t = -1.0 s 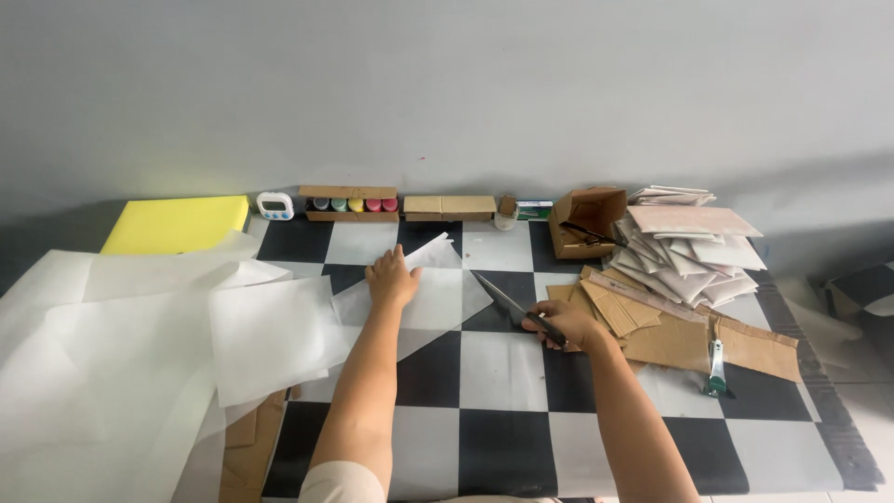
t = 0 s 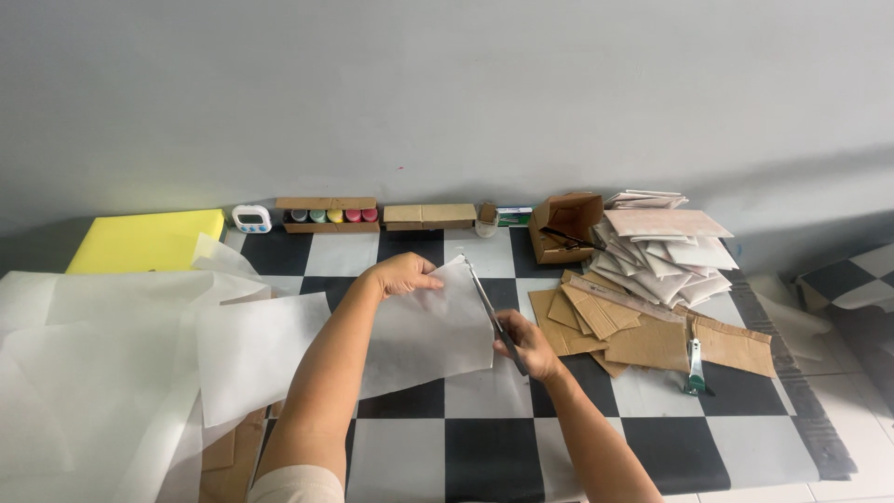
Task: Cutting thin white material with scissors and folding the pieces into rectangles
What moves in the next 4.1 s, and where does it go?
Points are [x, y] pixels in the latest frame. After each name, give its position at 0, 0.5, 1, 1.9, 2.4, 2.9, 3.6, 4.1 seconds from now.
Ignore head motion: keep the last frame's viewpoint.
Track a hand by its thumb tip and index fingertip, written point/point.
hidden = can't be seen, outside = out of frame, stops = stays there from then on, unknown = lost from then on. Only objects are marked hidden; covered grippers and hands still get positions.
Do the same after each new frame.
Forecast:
black-handled scissors: [496, 321] [496, 321] [494, 321] [536, 299] stops
thin translucent white sheet: [423, 335] [424, 337] [423, 340] [428, 317] [420, 319] [419, 285] [424, 277] [404, 313]
left hand: [443, 287]/[444, 283] [449, 295]/[450, 292] [447, 295]/[445, 293] [375, 286]/[362, 275] [380, 326]/[398, 319] [381, 295]/[378, 295] [378, 269]/[392, 278] [372, 333]/[355, 314]
right hand: [490, 343]/[490, 320] [486, 341]/[487, 317] [485, 344]/[488, 319] [533, 332]/[553, 292] [469, 332]/[471, 333] [454, 283]/[463, 285] [449, 281]/[449, 290] [467, 314]/[484, 308]

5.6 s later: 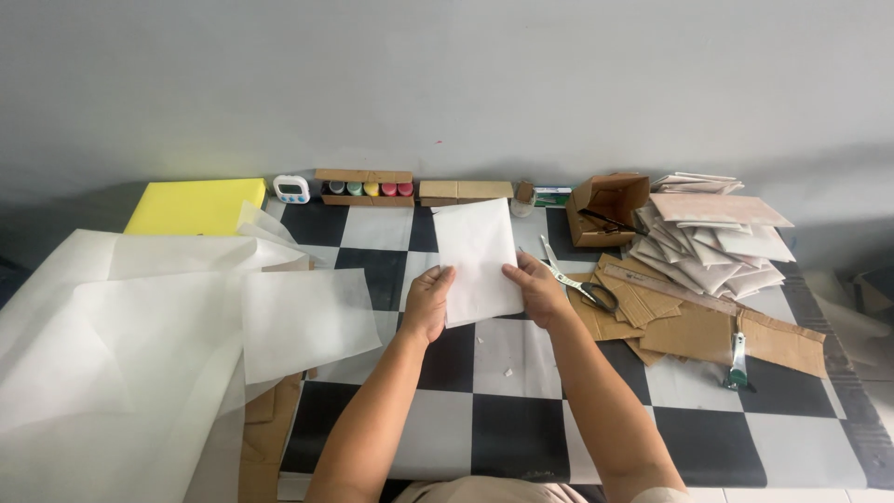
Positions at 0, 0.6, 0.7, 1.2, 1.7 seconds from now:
thin translucent white sheet: [476, 261] [492, 266] [492, 266] [467, 261] [407, 262]
left hand: [454, 265]/[458, 275] [459, 268]/[465, 271] [459, 268]/[464, 269] [435, 254]/[436, 264] [386, 271]/[389, 275]
right hand: [500, 266]/[500, 254] [506, 278]/[514, 271] [505, 278]/[513, 270] [494, 294]/[495, 285] [580, 311]/[582, 290]

